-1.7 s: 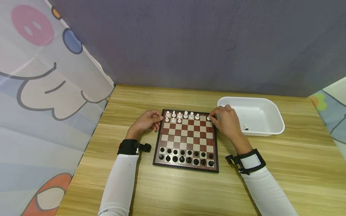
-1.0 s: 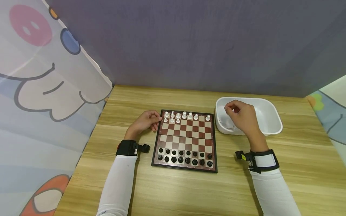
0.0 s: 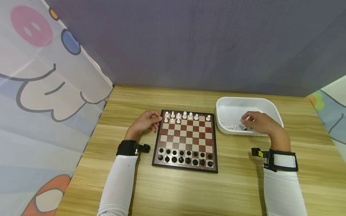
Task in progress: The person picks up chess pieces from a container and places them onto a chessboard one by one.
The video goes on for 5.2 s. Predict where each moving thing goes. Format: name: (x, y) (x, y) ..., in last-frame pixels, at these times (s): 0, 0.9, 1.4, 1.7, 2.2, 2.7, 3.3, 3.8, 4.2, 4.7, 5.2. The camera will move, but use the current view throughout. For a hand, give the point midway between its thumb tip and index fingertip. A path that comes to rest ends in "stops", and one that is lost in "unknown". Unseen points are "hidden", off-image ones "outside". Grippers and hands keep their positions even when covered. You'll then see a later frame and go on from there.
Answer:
white chess pawn: (245, 128) (245, 127) (245, 128) (245, 127) (244, 125) (243, 120) (235, 112) (222, 113) (213, 119) (208, 123) (208, 124)
right hand: (245, 122) (246, 126) (247, 126) (248, 126) (247, 124) (248, 120) (240, 111) (226, 112) (216, 118) (210, 123) (210, 124)

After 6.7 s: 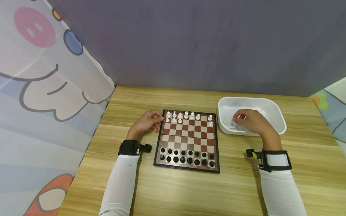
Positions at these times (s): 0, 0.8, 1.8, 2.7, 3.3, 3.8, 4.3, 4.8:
white chess pawn: (236, 127) (235, 126) (232, 121) (236, 114) (233, 113) (236, 107) (228, 109) (216, 113)
right hand: (235, 121) (236, 127) (236, 124) (237, 117) (237, 113) (241, 108) (232, 108) (220, 112)

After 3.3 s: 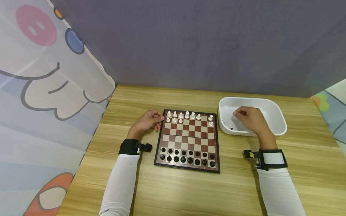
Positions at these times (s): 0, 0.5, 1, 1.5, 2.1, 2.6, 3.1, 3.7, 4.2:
white chess pawn: (234, 113) (237, 108) (228, 109) (217, 113) (207, 118) (204, 122) stops
right hand: (237, 114) (241, 109) (233, 108) (221, 112) (210, 117) (207, 121) (205, 123) (205, 123) (207, 119)

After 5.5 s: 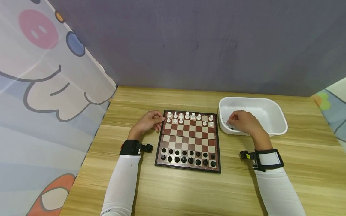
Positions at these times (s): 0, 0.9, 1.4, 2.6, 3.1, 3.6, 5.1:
white chess pawn: (231, 127) (231, 125) (231, 125) (230, 115) (230, 107) (223, 107) (200, 120)
right hand: (231, 123) (232, 126) (233, 126) (233, 114) (233, 106) (229, 105) (202, 120)

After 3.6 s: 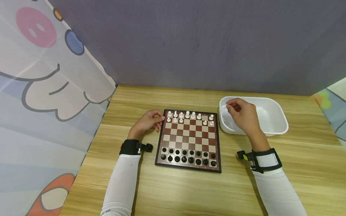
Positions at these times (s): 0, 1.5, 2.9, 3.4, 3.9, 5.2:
white chess pawn: (224, 107) (200, 119) (199, 122) stops
right hand: (230, 104) (202, 119) (206, 113) (228, 109) (229, 119) (229, 120)

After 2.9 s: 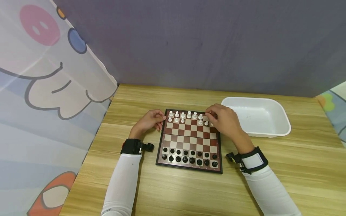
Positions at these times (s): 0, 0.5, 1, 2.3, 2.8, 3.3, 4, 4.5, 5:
white chess pawn: (227, 122) (227, 122) (227, 122) (226, 118) (227, 115) (228, 110) (224, 110) (218, 113) (208, 118)
right hand: (208, 114) (230, 110) (231, 120) (231, 120) (233, 116) (233, 110) (228, 109) (222, 112) (211, 116)

